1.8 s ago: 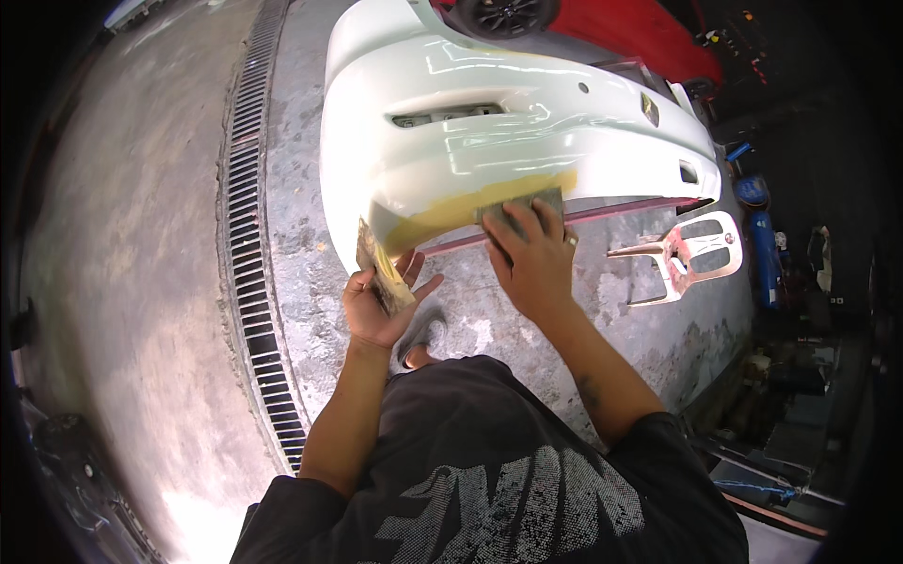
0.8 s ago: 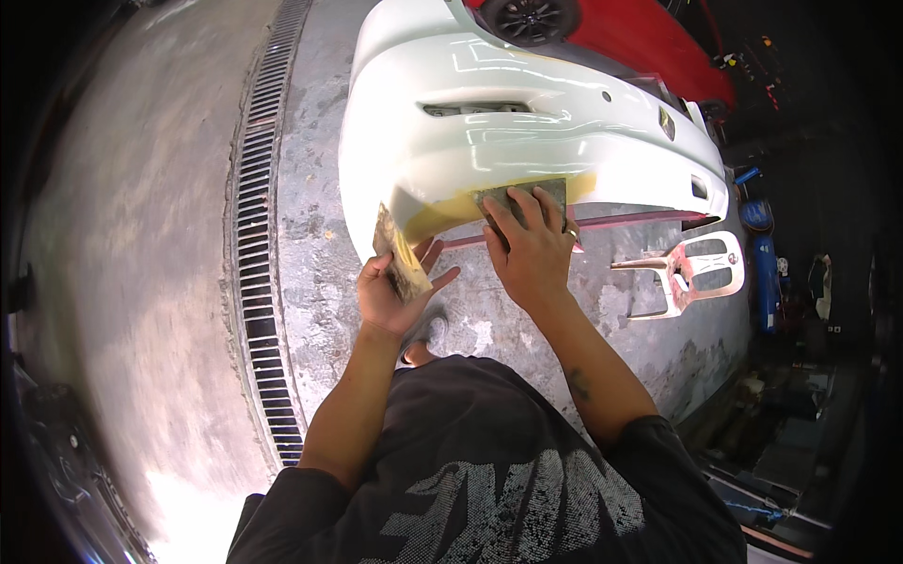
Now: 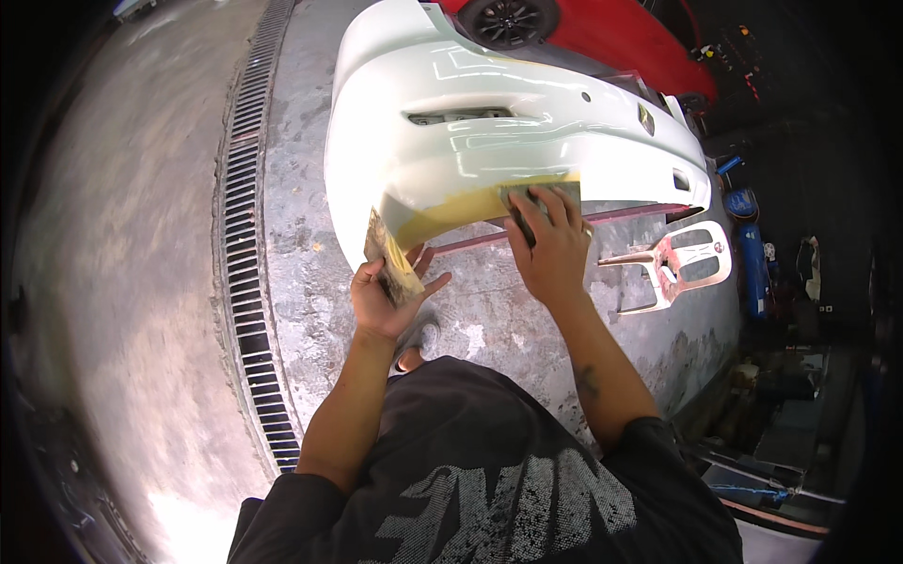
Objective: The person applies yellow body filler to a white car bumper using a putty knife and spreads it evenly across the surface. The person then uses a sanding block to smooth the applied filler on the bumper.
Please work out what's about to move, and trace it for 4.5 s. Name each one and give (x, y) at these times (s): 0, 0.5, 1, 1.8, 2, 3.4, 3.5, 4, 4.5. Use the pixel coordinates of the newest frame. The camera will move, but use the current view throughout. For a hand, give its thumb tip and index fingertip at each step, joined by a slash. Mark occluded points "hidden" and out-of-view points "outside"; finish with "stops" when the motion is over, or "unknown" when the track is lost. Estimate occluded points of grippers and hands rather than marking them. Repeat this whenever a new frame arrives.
metal putty spreader blade: (540, 203) (535, 298) (438, 386) (501, 384) (516, 381) (418, 294) (423, 288) (442, 259) (438, 250)
square metal plate with yellow filler: (391, 259) (390, 274) (384, 364) (364, 350) (394, 370) (362, 101) (378, 114) (368, 128) (373, 100)
left hand: (379, 263)/(403, 234) (379, 282)/(401, 250) (379, 370)/(406, 355) (362, 362)/(369, 316) (399, 379)/(412, 328) (372, 97)/(398, 86) (386, 116)/(424, 97) (367, 125)/(410, 115) (380, 99)/(411, 113)
right hand: (512, 227)/(516, 201) (532, 310)/(531, 282) (450, 419)/(420, 409) (492, 410)/(488, 384) (505, 423)/(483, 421) (428, 301)/(430, 282) (430, 294)/(432, 275) (444, 268)/(442, 253) (436, 261)/(437, 248)

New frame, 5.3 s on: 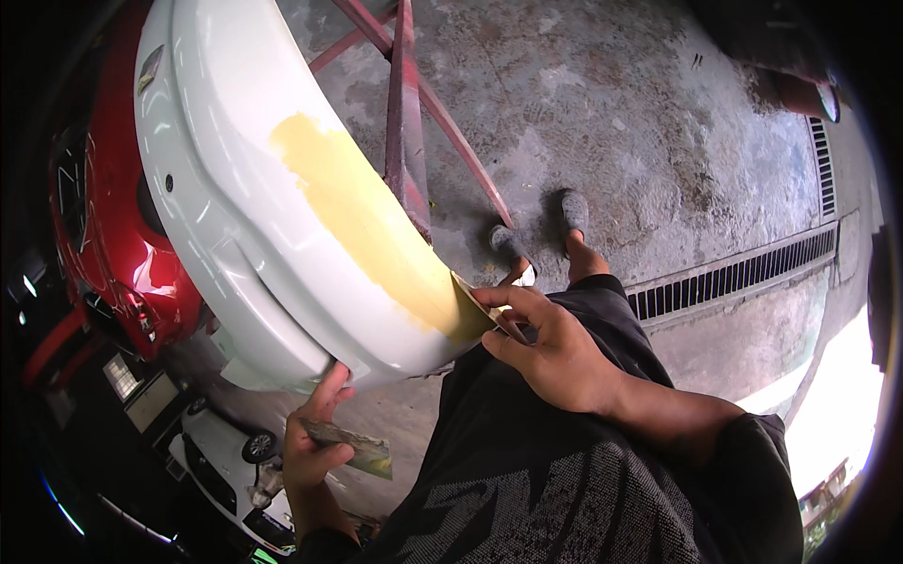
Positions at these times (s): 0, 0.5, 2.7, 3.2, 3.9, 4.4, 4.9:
metal putty spreader blade: (483, 306) (510, 293) (502, 343) (484, 308) (475, 284) (525, 324) (702, 340)
square metal plate with yellow filler: (350, 447) (347, 445) (345, 448) (348, 447) (348, 449) (350, 445) (321, 467)
left hand: (348, 452)/(337, 369) (345, 453)/(338, 372) (341, 453)/(342, 377) (345, 453)/(341, 374) (345, 455)/(341, 371) (348, 453)/(340, 368) (316, 465)/(319, 400)
right hand: (489, 337)/(478, 302) (523, 317)/(505, 295) (515, 369)/(496, 329) (496, 346)/(479, 305) (494, 314)/(475, 284) (543, 354)/(521, 317) (738, 355)/(722, 297)

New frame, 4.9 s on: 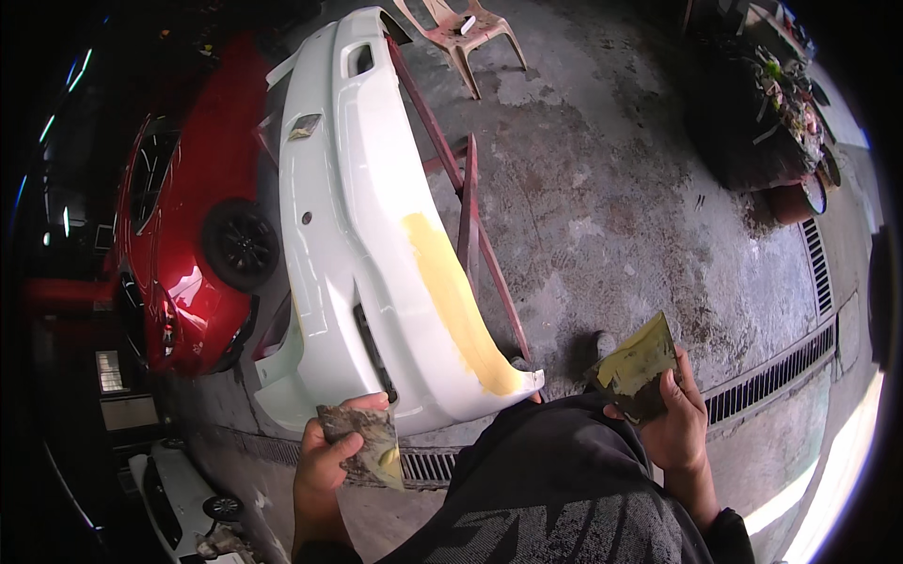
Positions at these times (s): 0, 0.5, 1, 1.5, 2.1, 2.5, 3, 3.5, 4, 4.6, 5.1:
metal putty spreader blade: (638, 367) (774, 349) (750, 166) (643, 38) outside outside outside (355, 14) stops
square metal plate with yellow filler: (361, 446) (718, 309) (739, 145) outside outside outside (316, 52) stops
left hand: (363, 436)/(377, 400) (719, 310)/(727, 288) (737, 138)/(729, 123) outside outside outside (312, 51)/(310, 56) stops
right hand: (663, 371)/(650, 340) (757, 404)/(777, 408) (763, 201)/(742, 168) (660, 36)/(642, 29) outside outside (369, 2)/(357, 4) (370, 14)/(353, 18) (368, 4)/(353, 9) (376, 8)/(362, 14) (369, 12)/(355, 15)

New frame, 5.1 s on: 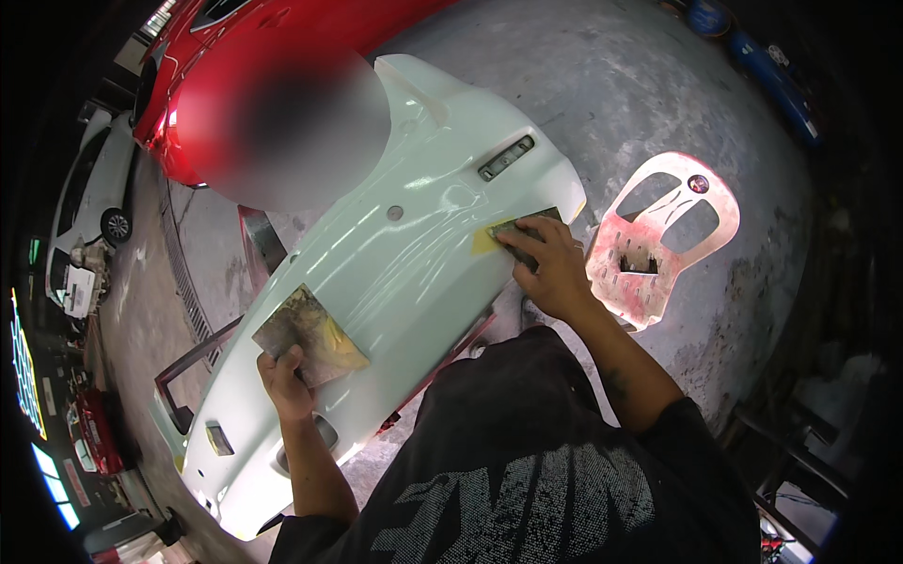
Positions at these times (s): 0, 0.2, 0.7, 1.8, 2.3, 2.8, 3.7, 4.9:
metal putty spreader blade: (525, 234) (527, 253) (522, 233) (537, 244) (510, 242) (503, 230) stops
right hand: (520, 269)/(503, 239) (523, 286)/(506, 256) (516, 271)/(498, 240) (528, 280)/(515, 248) (505, 285)/(489, 252) (500, 274)/(482, 244) (504, 280)/(487, 252) (505, 271)/(488, 244)

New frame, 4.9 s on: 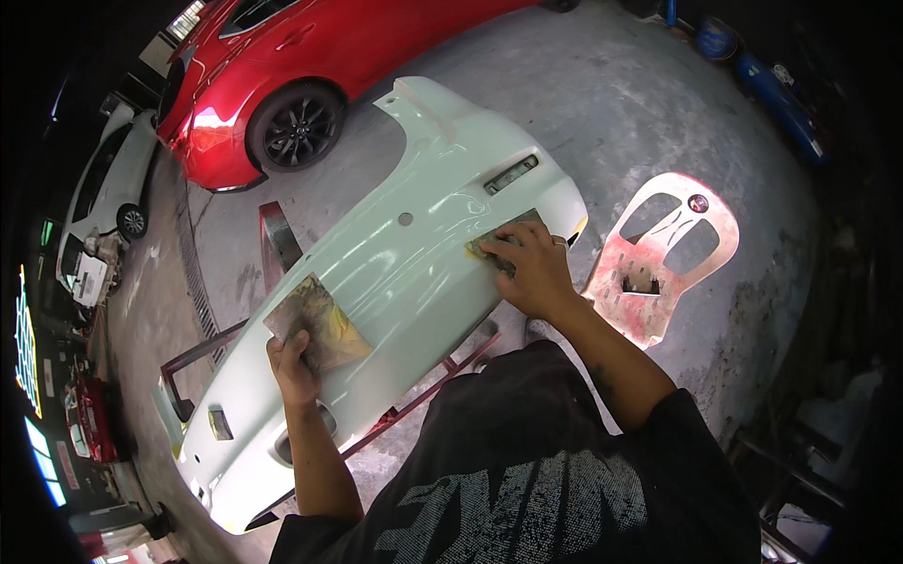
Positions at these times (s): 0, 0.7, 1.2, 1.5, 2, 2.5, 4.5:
metal putty spreader blade: (508, 237) (576, 292) (586, 427) (596, 433) (657, 419) (713, 427) hidden
square metal plate with yellow filler: (317, 326) (330, 385) (526, 433) (573, 506) (572, 541) (622, 513) (664, 32)
left hand: (302, 335)/(307, 312) (320, 406)/(322, 361) (546, 445)/(536, 411) (580, 513)/(559, 492) (569, 548)/(567, 533) (625, 522)/(616, 507) (668, 32)/(659, 31)
right hand: (504, 277)/(489, 251) (598, 310)/(571, 262) (611, 446)/(606, 469) (624, 439)/(608, 461) (674, 397)/(644, 408) (730, 426)/(704, 407) (691, 91)/(676, 88)

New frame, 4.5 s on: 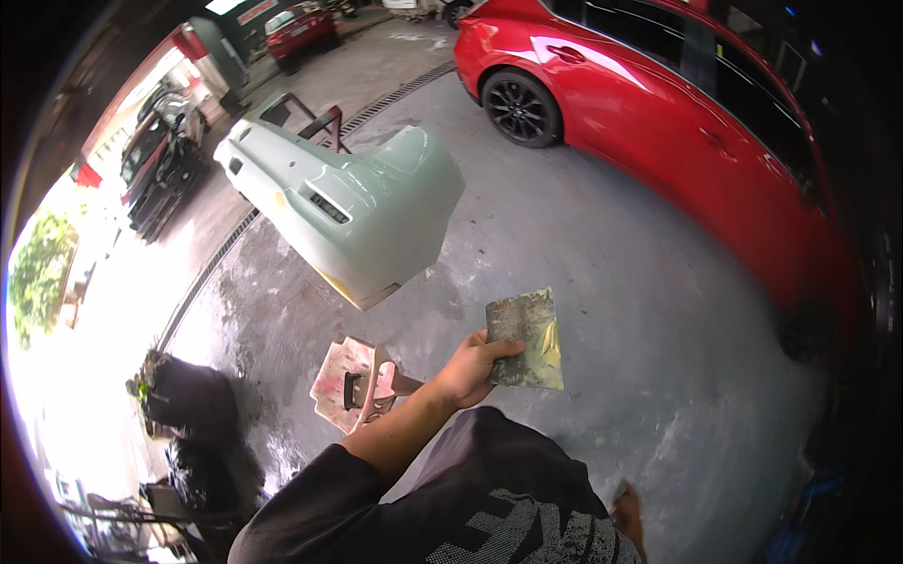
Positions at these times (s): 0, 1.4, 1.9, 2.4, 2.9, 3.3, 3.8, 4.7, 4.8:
metal putty spreader blade: hidden (530, 71) (467, 66) (399, 57) (350, 72) (311, 100) (283, 124) (280, 107) (277, 100)
square metal plate with yellow filler: (523, 340) (491, 95) (420, 80) (371, 83) (351, 82) (332, 95) (306, 103) (280, 105) (278, 103)
left hand: (516, 343)/(529, 335) (492, 94)/(489, 96) (422, 79)/(418, 82) (373, 81)/(369, 85) (354, 79)/(349, 85) (335, 92)/(329, 99) (309, 99)/(301, 108) (281, 102)/(277, 110) (279, 100)/(274, 108)
right hand: (618, 496)/(623, 475) (536, 58)/(524, 63) (469, 52)/(460, 62) (402, 46)/(393, 57) (351, 66)/(343, 73) (316, 102)/(295, 99) (291, 128)/(271, 128) (288, 105)/(282, 108) (286, 97)/(280, 99)

